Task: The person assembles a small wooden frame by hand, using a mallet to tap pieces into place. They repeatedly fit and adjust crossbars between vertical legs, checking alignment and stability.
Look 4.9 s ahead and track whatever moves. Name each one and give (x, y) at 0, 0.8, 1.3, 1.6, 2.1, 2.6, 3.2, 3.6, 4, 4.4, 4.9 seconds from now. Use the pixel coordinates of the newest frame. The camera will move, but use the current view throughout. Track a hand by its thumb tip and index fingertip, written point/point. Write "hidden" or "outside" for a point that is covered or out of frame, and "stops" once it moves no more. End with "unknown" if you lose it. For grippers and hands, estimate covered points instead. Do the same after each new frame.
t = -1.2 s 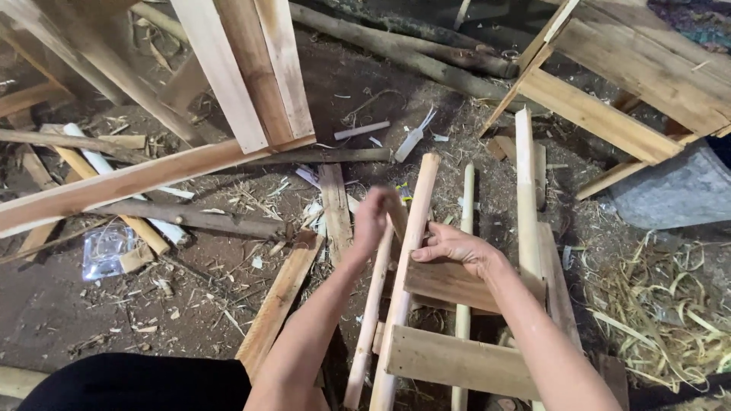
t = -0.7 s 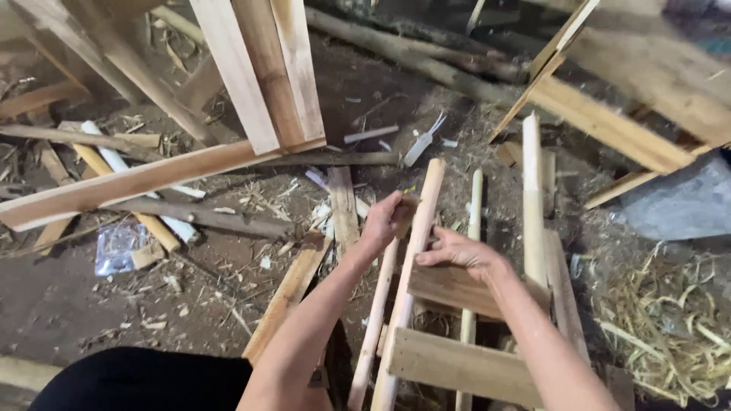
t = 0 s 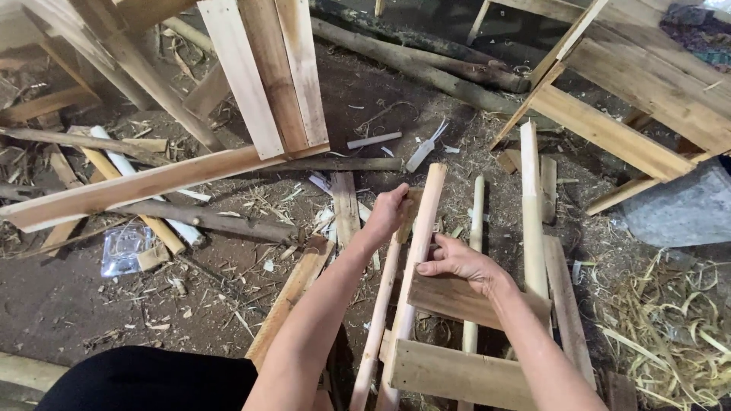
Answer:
wooden frame with round legs and flat crossbars: (466, 325) (478, 330) (469, 328) (471, 327) (470, 329) (464, 327) (464, 320) (477, 331) (479, 336) (479, 326) (475, 326)
left hand: (414, 209)/(410, 208) (412, 203)/(416, 203) (408, 213)/(411, 214) (413, 212)/(418, 212) (418, 213)/(417, 216) (409, 214)/(409, 220) (438, 272)/(428, 238) (441, 281)/(437, 252) (432, 278)/(415, 255) stops
right hand: (419, 273)/(417, 241) (435, 273)/(433, 239) (421, 274)/(418, 241) (421, 273)/(438, 239) (419, 280)/(424, 241) (412, 276)/(415, 238) (404, 262)/(422, 229) (511, 250)/(520, 222) (534, 348)/(551, 291) (528, 330)/(538, 282) (528, 329)/(539, 281)

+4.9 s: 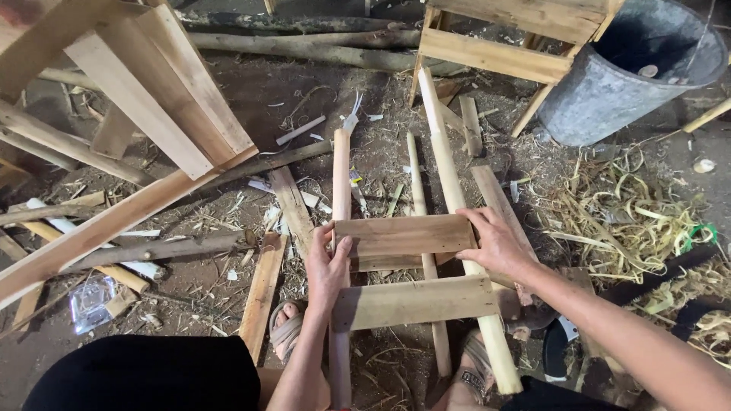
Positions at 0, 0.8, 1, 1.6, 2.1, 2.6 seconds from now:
right hand: (458, 256)/(455, 211) (454, 256)/(450, 211) (458, 257)/(454, 209) (538, 193)/(524, 179) (482, 190)/(467, 179) (440, 262)/(442, 209)

